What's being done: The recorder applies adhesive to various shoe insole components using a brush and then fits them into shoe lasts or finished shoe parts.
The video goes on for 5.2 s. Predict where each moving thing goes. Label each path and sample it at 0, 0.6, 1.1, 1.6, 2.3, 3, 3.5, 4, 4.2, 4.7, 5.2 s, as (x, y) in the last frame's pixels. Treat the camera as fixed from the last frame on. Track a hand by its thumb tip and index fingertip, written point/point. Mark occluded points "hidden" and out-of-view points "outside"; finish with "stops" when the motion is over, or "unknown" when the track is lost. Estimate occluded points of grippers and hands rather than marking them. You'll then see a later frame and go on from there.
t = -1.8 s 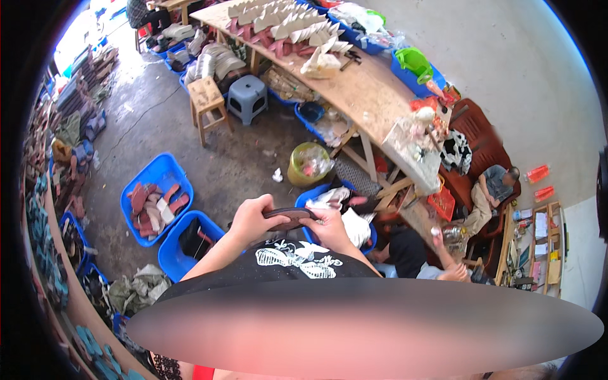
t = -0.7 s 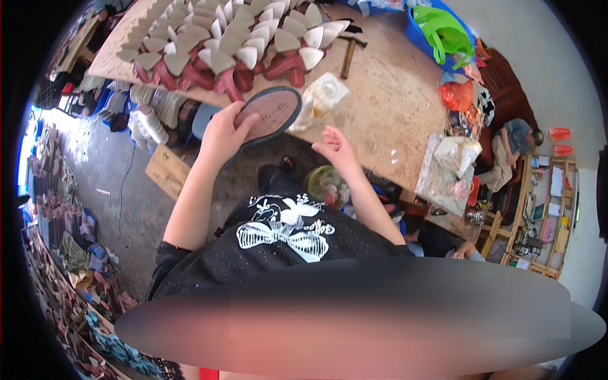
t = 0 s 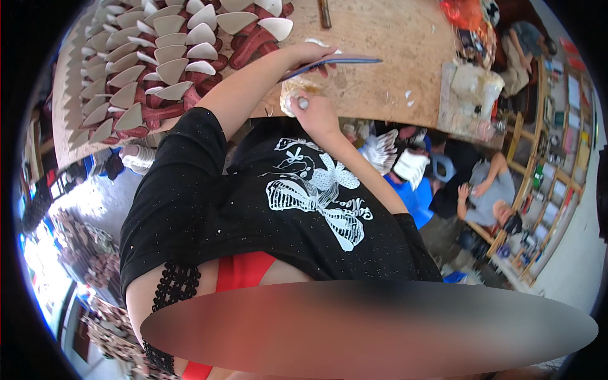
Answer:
brown insole with dark gray trim: (329, 63) (341, 82) (340, 86) (338, 85) (336, 83) (275, 62) (210, 67) (215, 74) (219, 72) (218, 69) (206, 77)
translucent funnel-shaped plastic cover: (297, 102) (296, 108) (299, 113) (303, 118) (342, 152) (347, 92) stops
left hand: (341, 48)/(334, 69) (346, 62)/(336, 67) (347, 64)/(338, 65) unknown
right hand: (291, 100)/(301, 102) (298, 111)/(308, 104) (300, 120)/(310, 112) (305, 132)/(313, 123) (337, 175)/(351, 165) (347, 95)/(364, 96) (307, 129)/(320, 125) (326, 115)/(333, 125) (325, 116)/(330, 124) (311, 126)/(319, 131) (316, 130)/(322, 137)

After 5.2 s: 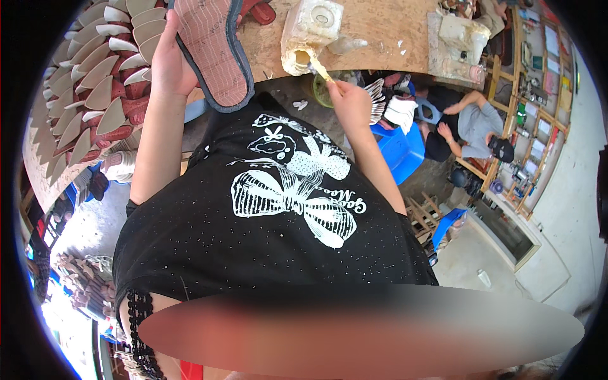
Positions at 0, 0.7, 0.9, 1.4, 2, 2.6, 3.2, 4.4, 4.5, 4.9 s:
brown insole with dark gray trim: (210, 40) (236, 35) (234, 38) (245, 29) (250, 24) (293, 25) (309, 38) (311, 35) (311, 34) (306, 24)
glue-coated wooden brush: (322, 71) (317, 68) (322, 74) (318, 75) (317, 76) (390, 54) (392, 18) (409, 28) (408, 25) (392, 52)
left hand: (173, 14)/outside (173, 19)/(220, 2) (167, 21)/(220, 3) (168, 6)/outside outside outside outside (303, 40)/(316, 1) (304, 40)/(318, 1) (298, 25)/outside
right hand: (326, 85)/(331, 92) (324, 81)/(331, 86) (326, 83)/(332, 88) (322, 84)/(329, 88) (323, 84)/(330, 90) (399, 76)/(404, 69) (399, 39)/(409, 32) (417, 49)/(426, 46) (417, 45)/(426, 41) (406, 71)/(417, 62)

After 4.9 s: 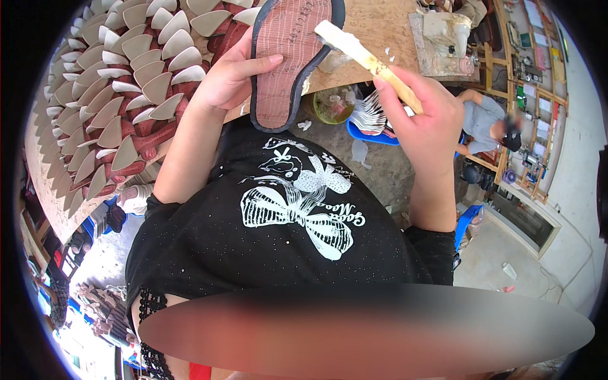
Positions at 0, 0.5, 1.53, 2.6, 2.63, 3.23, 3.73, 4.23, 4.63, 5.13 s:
brown insole with dark gray trim: (288, 52) (283, 53) (274, 36) (277, 46) (274, 45) (273, 48) (274, 48) (283, 43) (284, 42) (281, 19)
glue-coated wooden brush: (371, 64) (364, 78) (347, 79) (348, 96) (349, 102) (358, 122) (360, 118) (353, 115) (373, 89) (414, 48)
left hand: (279, 56)/(285, 20) (275, 50)/(284, 17) (271, 30)/outside (262, 15)/outside (260, 15)/outside (247, 8)/outside (235, 5)/outside (240, 5)/outside (246, 3)/outside outside
right hand: (382, 80)/(391, 70) (376, 95)/(385, 83) (360, 98)/(372, 83) (359, 114)/(367, 100) (360, 121)/(369, 106) (371, 140)/(381, 126) (372, 135)/(381, 120) (369, 134)/(375, 117) (386, 113)/(396, 99) (394, 76)/(396, 86)

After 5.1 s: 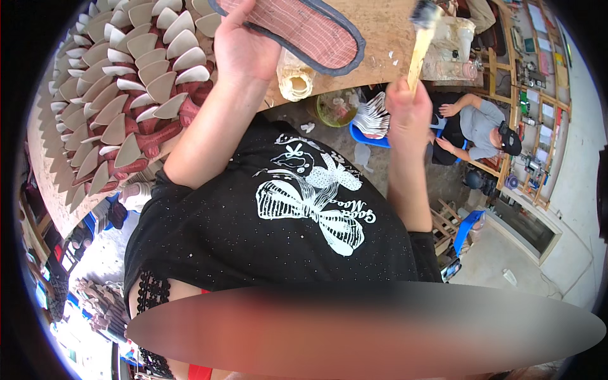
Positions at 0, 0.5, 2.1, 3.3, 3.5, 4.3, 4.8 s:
brown insole with dark gray trim: (287, 21) (333, 5) (333, 56) (335, 36) (331, 34) (309, 32) (292, 26)
glue-coated wooden brush: (418, 52) (442, 66) (426, 44) (413, 44) (401, 45) (380, 107) (387, 101)
left hand: outside outside (354, 47)/(359, 30) (350, 26)/(347, 9) (338, 19)/(331, 6) outside outside
right hand: (398, 80)/(400, 90) (385, 39)/(408, 29) (434, 65)/(453, 86) (424, 67)/(427, 88) (411, 66)/(422, 99) (391, 123)/(405, 143) (397, 119)/(408, 135)

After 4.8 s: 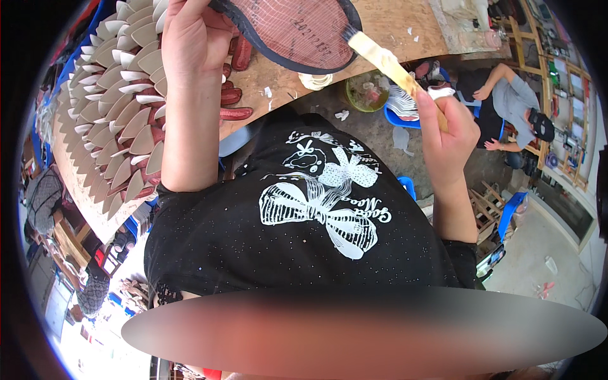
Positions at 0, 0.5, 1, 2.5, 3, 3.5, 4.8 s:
brown insole with dark gray trim: (280, 17) (253, 10) (241, 6) outside outside (320, 15) (259, 15)
glue-coated wooden brush: (399, 76) (380, 52) (366, 43) (427, 1) outside (433, 2) (435, 23)
left hand: outside outside outside (177, 5)/outside (290, 40)/(304, 36) (325, 14)/outside (254, 4)/outside
right hand: (412, 94)/(429, 111) (397, 72)/(414, 94) (381, 67)/(404, 87) (376, 3)/(369, 6) outside (373, 5)/outside (441, 49)/(466, 67)

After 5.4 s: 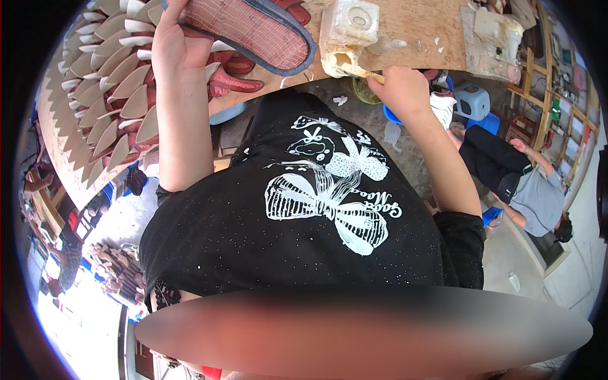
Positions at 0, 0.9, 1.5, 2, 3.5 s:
brown insole with dark gray trim: (237, 26) (283, 26) (236, 36) (260, 36) (418, 30)
glue-coated wooden brush: (363, 73) (371, 74) (342, 58) (360, 50) (360, 55)
left hand: outside outside (191, 14)/(198, 5) (233, 8)/outside (302, 8)/outside
right hand: (373, 79)/(390, 84) (386, 82)/(407, 97) (351, 65)/(362, 66) (360, 67)/(369, 55) (400, 52)/(406, 48)

